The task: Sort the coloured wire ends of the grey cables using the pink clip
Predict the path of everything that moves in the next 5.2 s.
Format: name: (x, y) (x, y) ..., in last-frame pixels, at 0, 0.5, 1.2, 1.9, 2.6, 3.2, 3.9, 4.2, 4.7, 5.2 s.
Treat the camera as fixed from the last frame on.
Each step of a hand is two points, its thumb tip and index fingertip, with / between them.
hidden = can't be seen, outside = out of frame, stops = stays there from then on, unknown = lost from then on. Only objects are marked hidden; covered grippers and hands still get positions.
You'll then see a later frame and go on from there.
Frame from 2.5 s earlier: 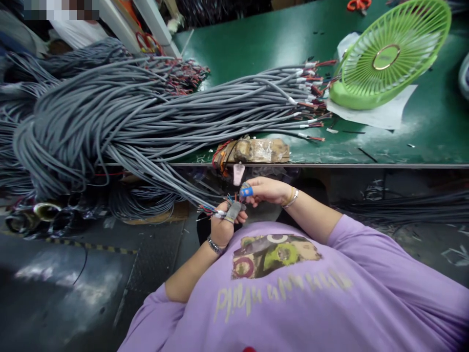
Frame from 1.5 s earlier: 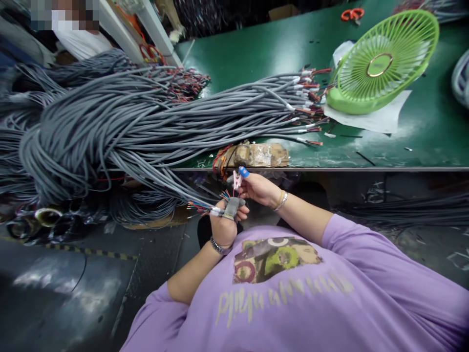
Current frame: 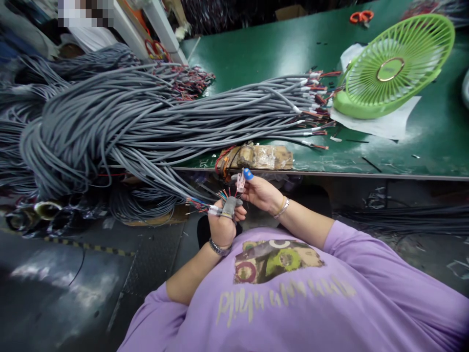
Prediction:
bunch of grey cables with coloured wire ends: (189, 193) (190, 193) (189, 193) (191, 193) (188, 193) (190, 193) (192, 194) (179, 190) (183, 195) (180, 205)
right hand: (243, 167)/(235, 179) (247, 166)/(238, 181) (245, 172)/(242, 185) (244, 165)/(238, 180) (246, 175)/(241, 185) (244, 165)/(237, 181) (250, 165)/(239, 179) (253, 170)/(248, 184) (255, 176)/(252, 186) (261, 184)/(258, 189)

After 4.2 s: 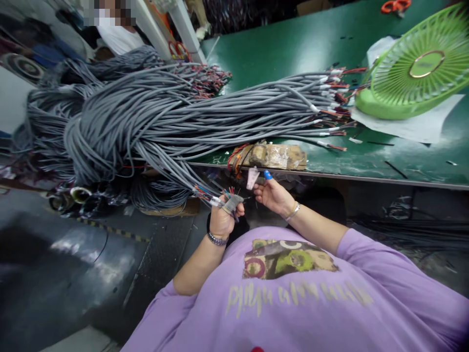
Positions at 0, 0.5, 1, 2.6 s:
bunch of grey cables with coloured wire ends: (193, 184) (195, 189) (193, 198) (206, 200)
left hand: (239, 195)/(239, 200) (241, 199)/(241, 204) (239, 202)/(244, 201) (260, 218)/(255, 216)
right hand: (264, 168)/(258, 182) (266, 175)/(262, 185) (272, 183)/(268, 188) (253, 211)/(257, 207)

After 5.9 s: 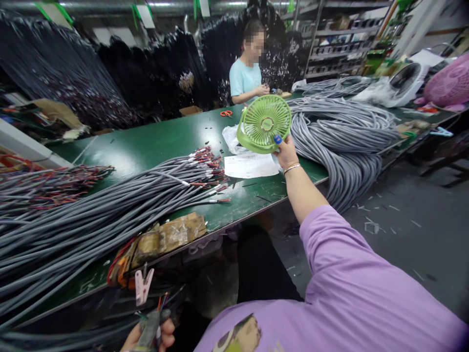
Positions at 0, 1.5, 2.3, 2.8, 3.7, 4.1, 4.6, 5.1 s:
bunch of grey cables with coloured wire ends: (92, 335) outside outside outside outside outside outside outside
green desk fan: (265, 125) (241, 154) stops
left hand: (158, 310)/(164, 313) (151, 327)/(162, 331) (163, 329)/(170, 341) (157, 330)/(165, 341) (138, 340)/(150, 343) (150, 338)/(159, 348) (144, 346)/(154, 350) (161, 346)/outside
right hand: (275, 136)/(277, 129) (231, 229)/(235, 226) (146, 337)/(161, 323) (142, 335)/(160, 320) (150, 346)/(167, 334) (140, 346)/(159, 327) (157, 319)/(166, 314) (151, 342)/(148, 325)

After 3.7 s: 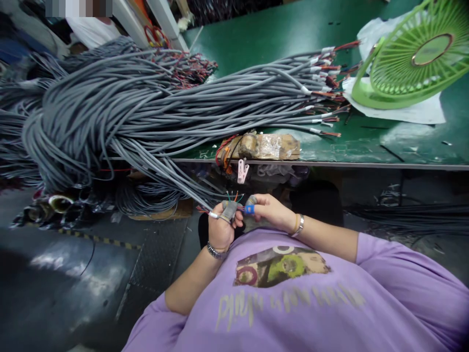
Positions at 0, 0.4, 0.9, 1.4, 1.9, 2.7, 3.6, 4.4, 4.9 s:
bunch of grey cables with coloured wire ends: (191, 193) (194, 192) (192, 192) (198, 191) (198, 191) (197, 191) (188, 179) (188, 181) (188, 182)
left hand: (235, 202)/(237, 208) (241, 205)/(242, 215) (238, 207)/(240, 213) (247, 214)/(245, 223) (251, 217)/(246, 227) (246, 214)/(244, 223) (238, 192)/(242, 197) (239, 198)/(241, 205) (238, 193)/(240, 202)
right hand: (243, 209)/(250, 211) (239, 205)/(245, 203) (247, 198)/(251, 199) (244, 208)/(241, 198) (240, 210)/(242, 201) (247, 198)/(247, 192) (245, 156)/(236, 173) (245, 161)/(238, 173) (243, 167)/(240, 177)

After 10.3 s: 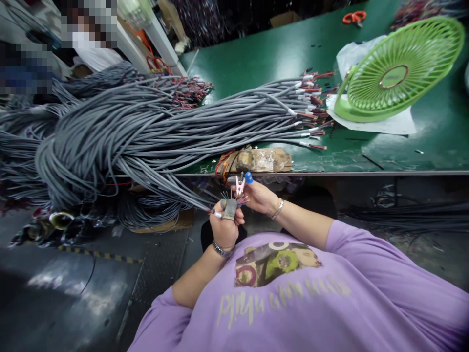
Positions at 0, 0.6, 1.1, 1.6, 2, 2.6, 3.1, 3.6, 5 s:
bunch of grey cables with coloured wire ends: (193, 198) (192, 199) (191, 199) (191, 199) (191, 199) (192, 199) (189, 201) (188, 201) (201, 202)
left hand: (234, 201)/(236, 209) (232, 204)/(234, 211) (232, 206)/(235, 206) (231, 207)/(234, 205) (231, 208)/(233, 205) (233, 207)/(235, 206) (229, 208)/(231, 209) (226, 206)/(226, 205) (246, 210)/(247, 220)
right hand: (242, 170)/(235, 184) (246, 168)/(234, 184) (243, 172)/(235, 185) (245, 170)/(233, 185) (245, 170)/(233, 185) (244, 168)/(234, 182) (239, 202)/(237, 202) (240, 201)/(239, 203) (246, 200)/(246, 201)

